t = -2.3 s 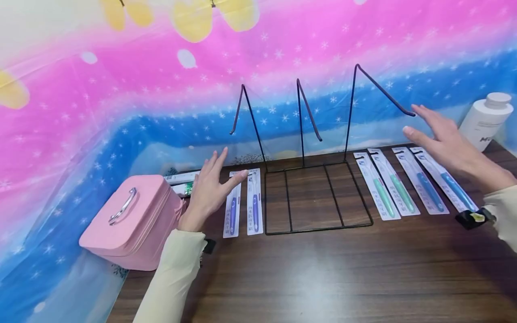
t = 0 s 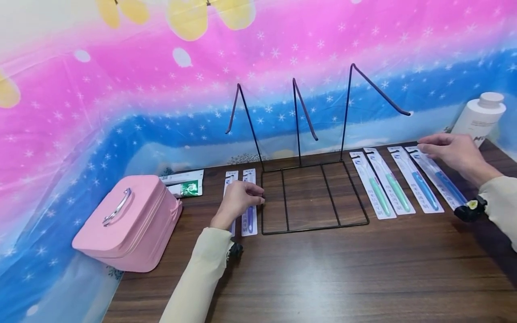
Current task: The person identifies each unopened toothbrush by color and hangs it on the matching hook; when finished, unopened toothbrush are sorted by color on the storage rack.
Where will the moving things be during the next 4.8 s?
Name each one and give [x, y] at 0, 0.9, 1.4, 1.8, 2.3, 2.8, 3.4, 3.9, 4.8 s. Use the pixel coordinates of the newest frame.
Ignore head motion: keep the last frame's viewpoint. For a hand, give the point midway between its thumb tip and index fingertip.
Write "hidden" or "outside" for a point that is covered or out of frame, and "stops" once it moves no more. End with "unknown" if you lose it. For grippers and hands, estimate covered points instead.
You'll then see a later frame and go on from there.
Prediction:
blue toothbrush in blister pack: [440, 179] [439, 178] [442, 172] [446, 163] [433, 140] [422, 155] [404, 157] [382, 141] [363, 118]
right hand: [407, 143] [412, 155] [419, 147] [422, 135] [424, 109] [420, 121] [400, 131] [381, 121] [360, 98]

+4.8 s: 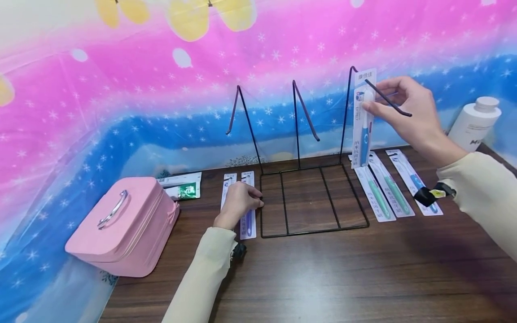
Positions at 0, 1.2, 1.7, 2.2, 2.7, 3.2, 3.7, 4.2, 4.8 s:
blue toothbrush in blister pack: [414, 181] [414, 181] [414, 181] [411, 180] [415, 176] [420, 169] [422, 154] [429, 145] [414, 158]
right hand: [360, 100] [386, 120] [389, 143] [390, 159] [395, 155] [403, 143] [412, 124] [423, 120] [409, 133]

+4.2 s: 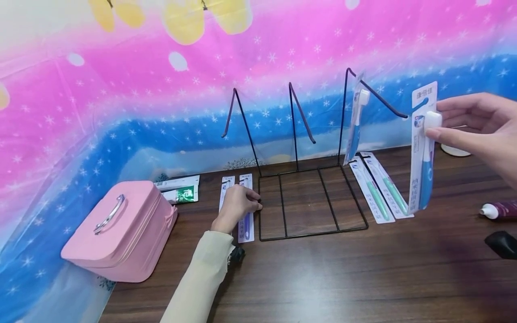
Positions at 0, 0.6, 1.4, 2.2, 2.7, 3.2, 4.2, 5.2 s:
blue toothbrush in blister pack: [422, 148] [407, 162] [396, 159] [370, 131] [363, 124] [364, 124] [359, 122] [359, 122]
right hand: [420, 121] [405, 134] [395, 136] [368, 114] [362, 108] [364, 109] [372, 129] [364, 160]

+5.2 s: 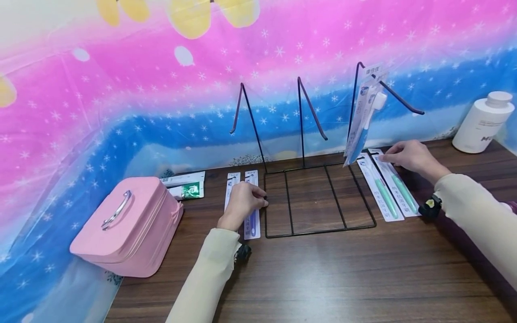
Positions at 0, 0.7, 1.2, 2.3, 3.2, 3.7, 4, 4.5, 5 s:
green toothbrush in blister pack: [396, 183] [416, 176] [429, 162] [441, 137] [343, 178] [330, 175] [320, 162] [309, 141] [304, 127]
right hand: [372, 158] [388, 150] [406, 131] [439, 106] [336, 155] [322, 154] [315, 141] [303, 118] [299, 107]

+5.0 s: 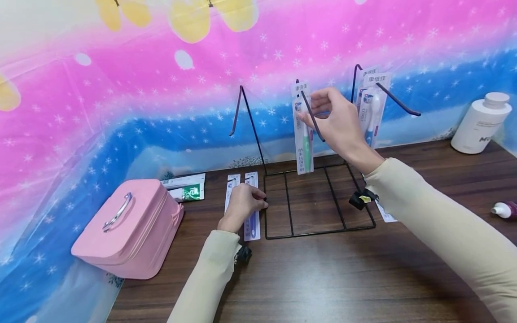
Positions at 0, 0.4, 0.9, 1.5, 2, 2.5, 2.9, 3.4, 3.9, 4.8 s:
green toothbrush in blister pack: [382, 203] [382, 203] [382, 203] [382, 203] [382, 203] [382, 203] [373, 190] [385, 183] [396, 172] [429, 151]
right hand: [298, 109] [304, 112] [329, 147] [368, 175] [368, 164] [357, 161] [357, 161] [366, 153] [385, 143] [431, 123]

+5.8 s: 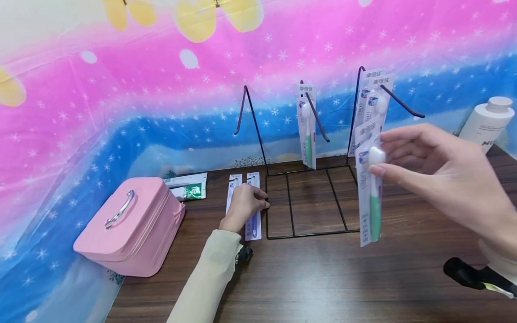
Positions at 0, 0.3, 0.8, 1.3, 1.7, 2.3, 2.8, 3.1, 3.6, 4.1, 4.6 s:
green toothbrush in blister pack: [370, 183] [348, 183] [333, 180] [322, 160] [311, 144] [309, 135] stops
right hand: [368, 156] [345, 158] [327, 158] [316, 142] [307, 126] [304, 117] [315, 131] [326, 156] [348, 189] [356, 196] [356, 203]

